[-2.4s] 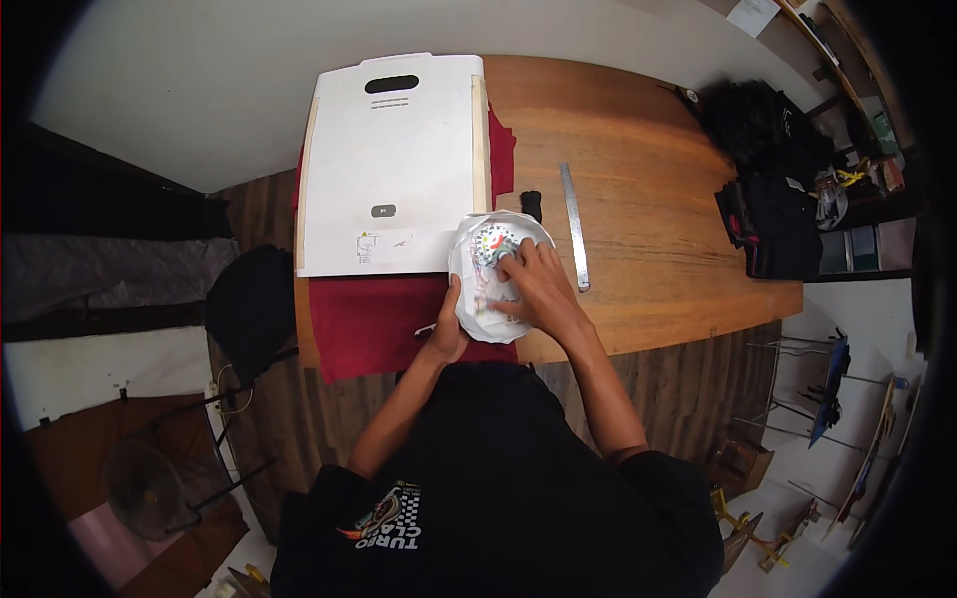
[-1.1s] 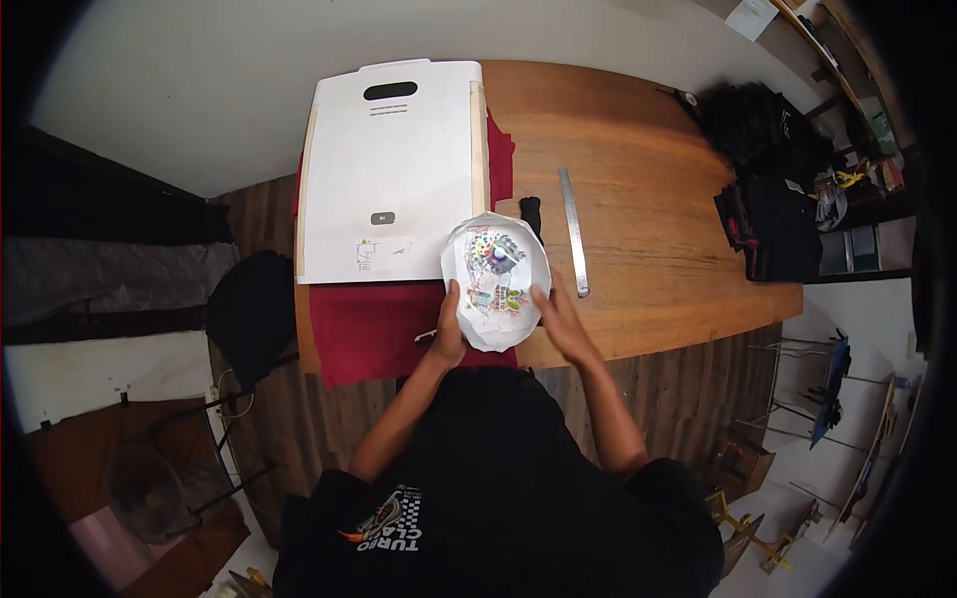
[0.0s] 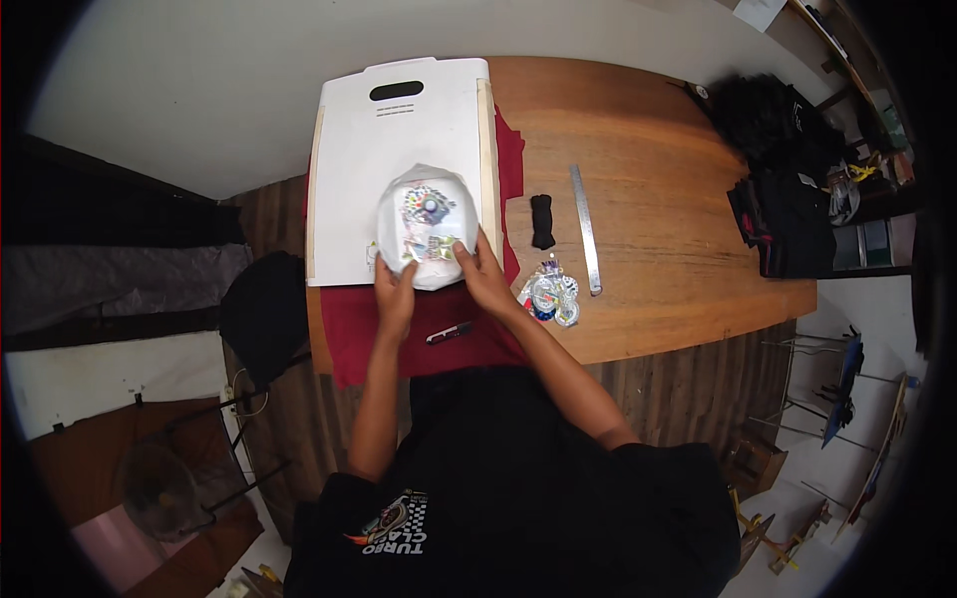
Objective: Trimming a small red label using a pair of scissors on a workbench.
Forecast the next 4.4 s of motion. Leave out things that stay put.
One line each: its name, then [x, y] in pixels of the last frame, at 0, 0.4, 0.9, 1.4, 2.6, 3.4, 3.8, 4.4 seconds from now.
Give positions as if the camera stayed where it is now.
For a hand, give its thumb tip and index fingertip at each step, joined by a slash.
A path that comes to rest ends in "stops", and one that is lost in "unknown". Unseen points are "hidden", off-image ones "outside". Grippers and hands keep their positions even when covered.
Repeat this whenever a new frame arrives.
small red and white label: hidden hidden [528, 312] [528, 312] hidden [421, 337] [424, 307] [410, 246]
small black scissors: [449, 333] [449, 333] [449, 333] [449, 333] [449, 333] [453, 331] [462, 340] [455, 268]
left hand: [408, 255]/[389, 233] [394, 260]/[368, 237] [408, 299]/[387, 281] [425, 315]/[415, 302] [453, 334]/[449, 324] [412, 340]/[412, 327] [406, 316]/[406, 296] [391, 251]/[395, 234]
right hand: [455, 238]/[461, 215] [519, 299]/[512, 301] [542, 319]/[543, 294] [529, 313]/[522, 289] [523, 314]/[517, 303] [448, 346]/[445, 331] [466, 346]/[471, 338] [495, 271]/[495, 266]

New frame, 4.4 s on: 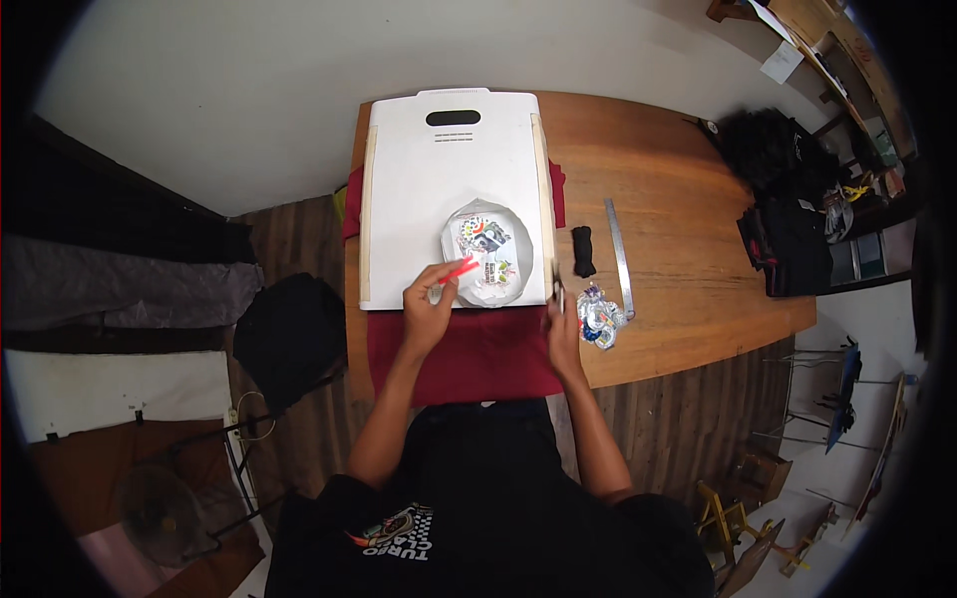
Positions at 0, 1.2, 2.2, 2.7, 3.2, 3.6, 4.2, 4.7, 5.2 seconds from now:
small red and white label: [461, 272] [463, 269] [475, 276] [477, 279] [479, 284] stops
small black scissors: [559, 292] [471, 292] [480, 293] [483, 293] [485, 294] [485, 291] [482, 282] stops
left hand: [448, 276]/[452, 260] [451, 274]/[447, 253] [461, 282]/[457, 260] [463, 284]/[460, 262] stops
right hand: [547, 298]/[544, 293] [491, 304]/[471, 315] [498, 302]/[478, 316] [499, 301]/[480, 317] [501, 299]/[482, 316] [501, 298]/[481, 314] [501, 294]/[481, 309] stops

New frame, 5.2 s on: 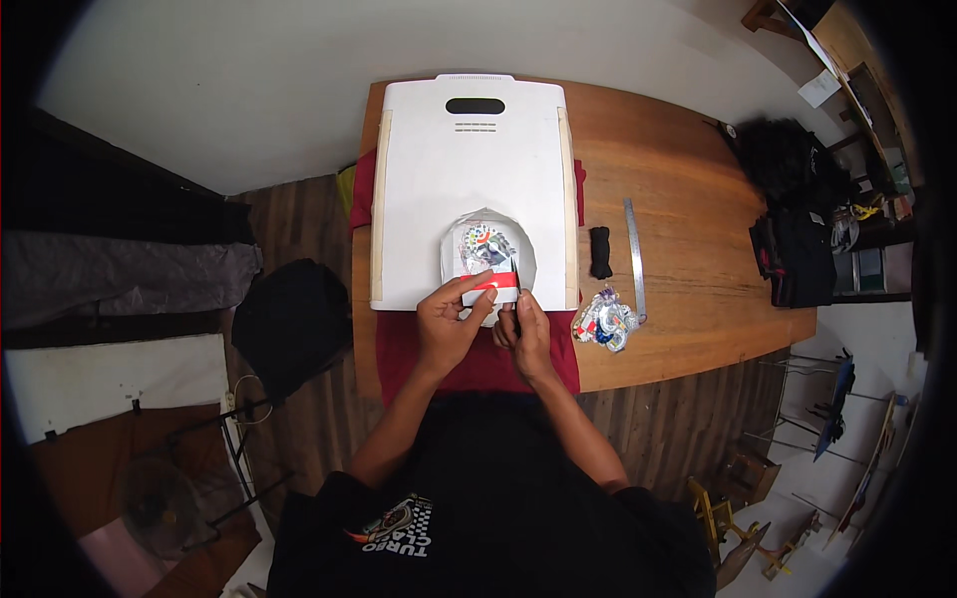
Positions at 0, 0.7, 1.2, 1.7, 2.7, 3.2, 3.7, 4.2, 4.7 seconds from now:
small red and white label: [495, 287] [493, 289] [491, 276] [482, 268] [491, 276] [496, 281] [499, 285] [501, 290] [502, 295]
left hand: [484, 294]/[481, 270] [485, 293]/[481, 274] [480, 290]/[473, 275] [475, 283]/[466, 250] [484, 296]/[474, 257] [488, 299]/[478, 258] [490, 304]/[482, 263] [492, 310]/[483, 267] [494, 315]/[485, 272]
right hand: [519, 294]/[498, 308] [529, 289]/[507, 296] [495, 293]/[495, 297] [512, 315]/[491, 326] [516, 313]/[494, 326] unknown

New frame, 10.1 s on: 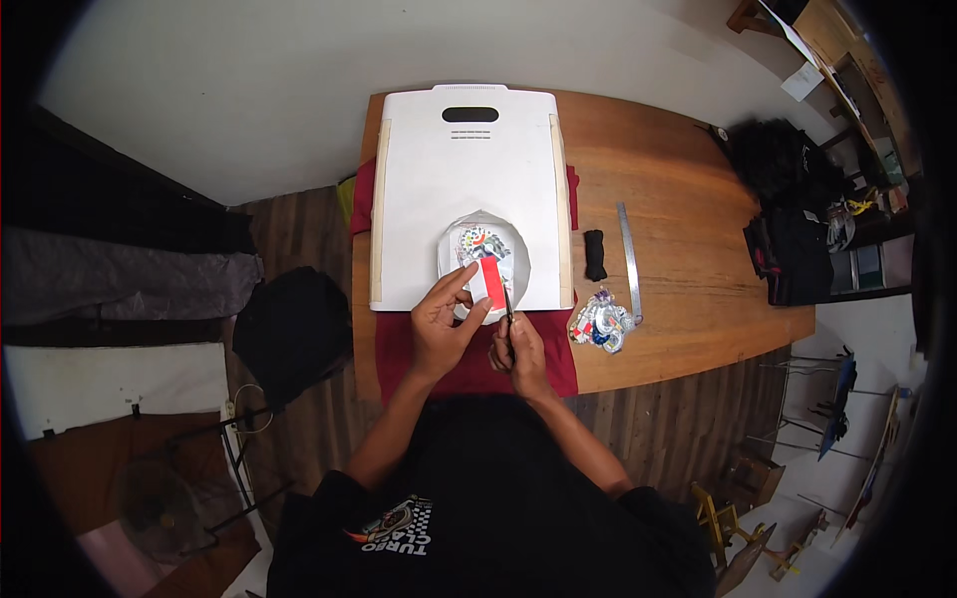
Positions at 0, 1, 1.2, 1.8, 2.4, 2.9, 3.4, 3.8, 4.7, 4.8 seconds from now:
small red and white label: [486, 284] [488, 288] [488, 289] [494, 292] [497, 297] [499, 297] [501, 298] [502, 301] [484, 302] [483, 298]
small black scissors: [510, 317] [511, 319] [509, 319] [511, 320] [514, 321] [516, 314] [517, 312] [519, 312] [530, 296] [525, 290]

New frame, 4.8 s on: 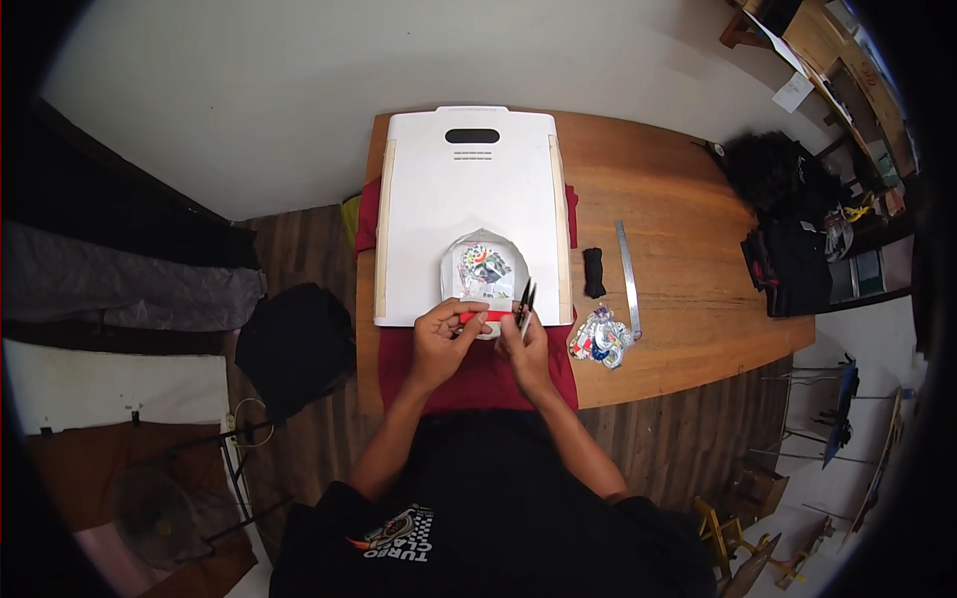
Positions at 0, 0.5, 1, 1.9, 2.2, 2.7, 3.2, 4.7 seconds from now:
small black scissors: [526, 306] [515, 321] [512, 325] [513, 325] [516, 323] [515, 326] hidden [512, 320]
left hand: [477, 319]/[480, 307] [471, 300]/[471, 279] [472, 306]/[470, 282] [476, 311]/[474, 287] [477, 312]/[475, 288] [478, 314]/[476, 290] [481, 315]/[479, 291] [469, 307]/[464, 282]
right hand: [501, 312]/[495, 311] [518, 326]/[495, 338] stops

